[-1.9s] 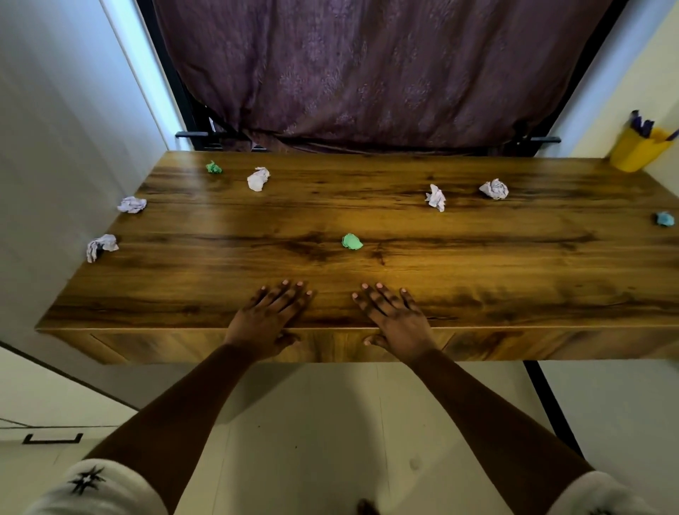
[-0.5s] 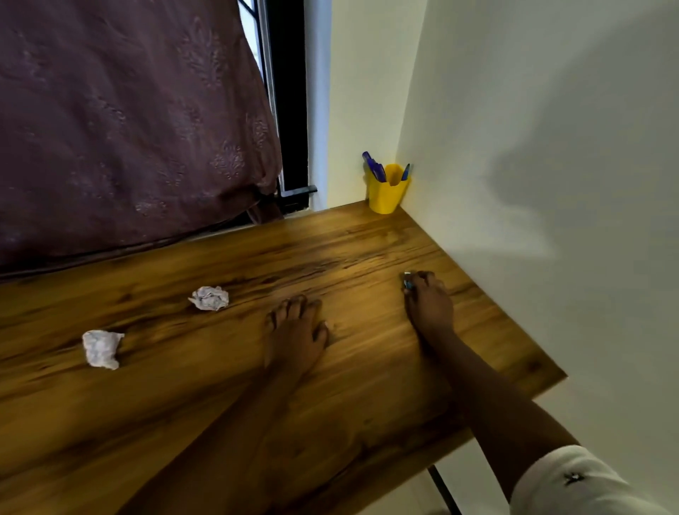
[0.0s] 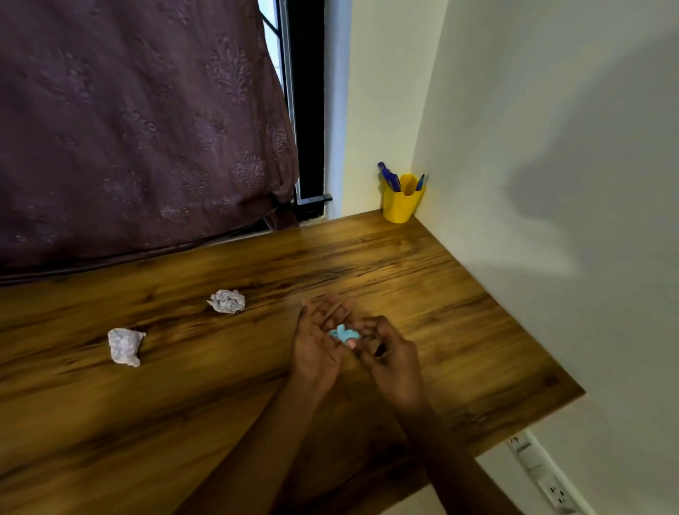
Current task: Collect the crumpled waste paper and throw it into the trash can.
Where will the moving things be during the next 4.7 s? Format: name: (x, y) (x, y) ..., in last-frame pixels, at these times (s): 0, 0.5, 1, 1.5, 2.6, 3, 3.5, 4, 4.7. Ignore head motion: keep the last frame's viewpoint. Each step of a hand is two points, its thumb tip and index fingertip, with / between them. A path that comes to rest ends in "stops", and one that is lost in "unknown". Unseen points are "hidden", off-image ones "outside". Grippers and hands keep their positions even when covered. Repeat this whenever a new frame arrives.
crumpled blue paper: (344, 334) (171, 390) (118, 400) (102, 440) outside hidden hidden hidden outside
crumpled white paper: (226, 302) (226, 302) (233, 297) (185, 379) outside outside outside hidden hidden
crumpled white paper: (125, 346) (125, 346) (125, 346) (125, 346) outside outside outside outside outside
left hand: (313, 300)/(340, 298) (203, 339)/(206, 327) (177, 357)/(172, 334) (170, 350)/(196, 331) outside outside outside outside outside
right hand: (349, 340)/(352, 326) (266, 304)/(261, 290) (234, 309)/(239, 287) (186, 386)/(185, 365) outside outside outside outside outside

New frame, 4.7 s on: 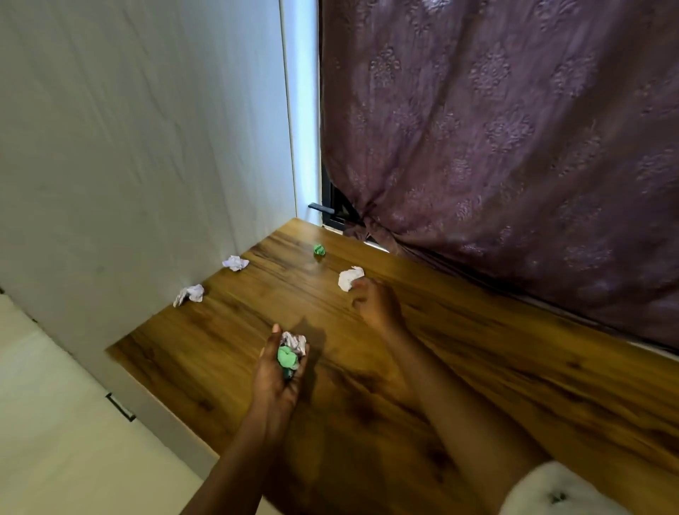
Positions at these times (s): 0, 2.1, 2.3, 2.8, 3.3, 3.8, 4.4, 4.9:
crumpled light green paper: (287, 358) hidden hidden hidden (201, 298) (151, 303) (166, 300) (133, 318)
crumpled white paper: (350, 278) hidden hidden hidden (229, 297) (179, 301) (191, 294) (160, 308)
small crumpled green paper: (319, 251) (318, 251) (316, 252) (264, 258) (222, 274) (169, 281) (177, 276) (150, 291)
crumpled white paper: (236, 263) (236, 263) (236, 263) (236, 263) (236, 263) (231, 264) (177, 309) (146, 324)
right hand: (354, 300)/(351, 285) (318, 252)/(318, 243) (319, 251)/(318, 249) (265, 256)/(264, 250) (245, 247)/(240, 242) (233, 262)/(235, 264) (176, 307)/(180, 304) (146, 318)/(146, 307)

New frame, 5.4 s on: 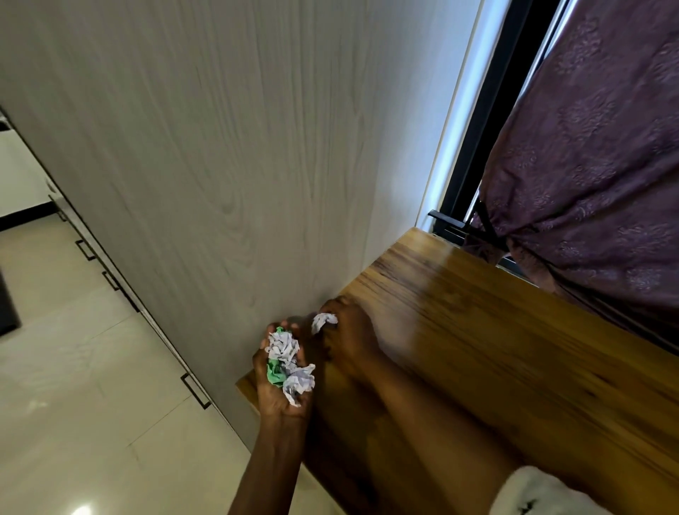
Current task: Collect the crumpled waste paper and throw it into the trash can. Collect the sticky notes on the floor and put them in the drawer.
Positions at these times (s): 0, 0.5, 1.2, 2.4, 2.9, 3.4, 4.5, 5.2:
crumpled light green paper: (276, 373) (343, 344) outside hidden hidden hidden hidden hidden
crumpled white paper: (282, 346) (351, 320) outside hidden hidden hidden hidden hidden
small crumpled green paper: (280, 331) (340, 307) outside hidden hidden hidden hidden hidden
crumpled white paper: (299, 382) (362, 362) outside hidden hidden hidden hidden hidden
crumpled white paper: (324, 321) (377, 328) outside hidden hidden hidden hidden hidden
left hand: (268, 344)/(291, 330) (337, 306)/(353, 298) outside unknown
right hand: (321, 328)/(316, 320) (367, 325)/(365, 306) outside unknown

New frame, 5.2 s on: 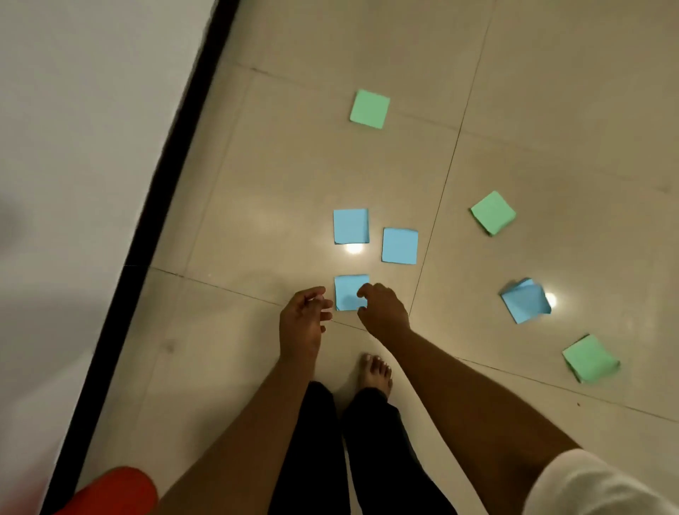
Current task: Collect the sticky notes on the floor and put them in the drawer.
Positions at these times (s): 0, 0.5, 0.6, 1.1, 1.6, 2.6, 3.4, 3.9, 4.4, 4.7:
blue sticky note pad: (351, 292) (349, 293) (349, 296) (319, 278) (301, 266) (273, 172) hidden hidden hidden hidden
blue sticky note pad: (351, 226) (351, 226) (351, 226) (351, 226) (348, 228) (302, 187) (326, 134) (324, 138) (347, 167) hidden
green sticky note pad: (369, 109) (369, 109) (369, 109) (369, 109) (369, 109) (369, 109) (365, 114) (377, 118) (350, 147) (348, 186)
left hand: (319, 296)/(325, 291) (318, 281)/(322, 277) (318, 284)/(321, 280) (316, 269)/(315, 266) (301, 260)/(296, 254) (295, 172)/(290, 168) (323, 123)/(317, 125) (321, 126)/(316, 128) (355, 134)/(352, 140) (352, 176)/(349, 172)
right hand: (362, 307)/(360, 293) (359, 297)/(360, 270) (356, 287)/(357, 276) (344, 260)/(344, 252) (353, 239)/(351, 208) (312, 164)/(326, 177) (366, 122)/(374, 92) (385, 114)/(390, 118) (358, 143)/(366, 145) (400, 222)/(407, 213)

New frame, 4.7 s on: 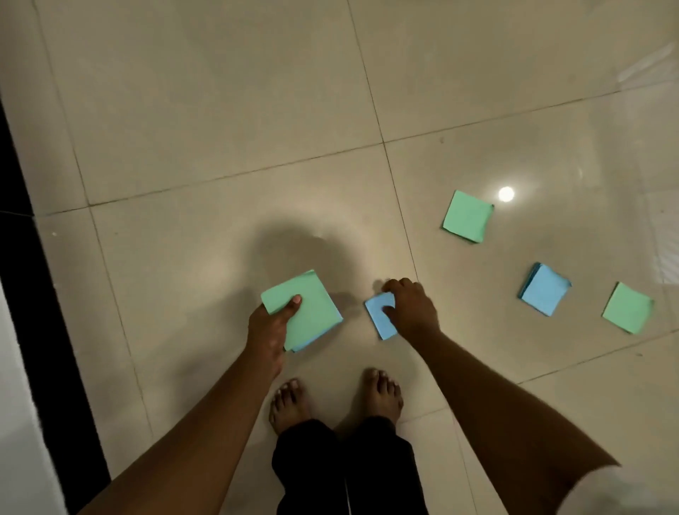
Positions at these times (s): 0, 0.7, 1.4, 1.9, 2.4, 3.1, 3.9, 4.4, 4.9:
blue sticky note pad: (382, 315) (393, 317) (454, 255) (453, 249) (445, 265) hidden hidden hidden hidden
blue sticky note pad: (544, 289) (544, 289) (544, 289) (544, 289) (544, 289) (544, 289) (537, 300) (673, 331) outside
green sticky note pad: (303, 309) (329, 315) (411, 269) (423, 249) (416, 265) (486, 315) (517, 300) (633, 340) outside
green sticky note pad: (468, 217) (468, 217) (468, 217) (462, 215) (457, 241) (478, 282) (493, 276) (601, 304) (667, 334)
left hand: (301, 299)/(294, 294) (330, 307)/(325, 301) (417, 257)/(413, 251) (426, 240)/(421, 234) (421, 255)/(411, 249) (491, 275)/(482, 272) (512, 274)/(505, 269) (639, 301)/(623, 298) outside
right hand: (385, 305)/(385, 285) (404, 305)/(403, 292) (458, 264)/(443, 268) (470, 228)/(484, 197) (473, 231)/(480, 228) (508, 271)/(526, 276) (543, 293)/(559, 282) (678, 325)/outside outside

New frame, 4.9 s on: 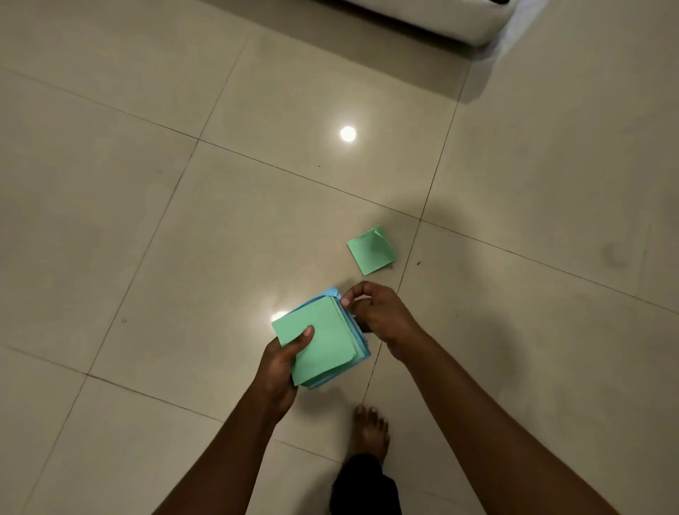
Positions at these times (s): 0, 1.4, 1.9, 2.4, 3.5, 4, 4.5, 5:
blue sticky note pad: (355, 329) (398, 224) hidden hidden hidden hidden hidden hidden
green sticky note pad: (317, 339) (367, 282) hidden hidden hidden hidden hidden hidden
green sticky note pad: (371, 251) (436, 257) hidden hidden hidden hidden hidden hidden
left hand: (320, 331)/(317, 320) (378, 265)/(381, 259) unknown
right hand: (344, 305)/(345, 305) (440, 259)/(449, 259) unknown

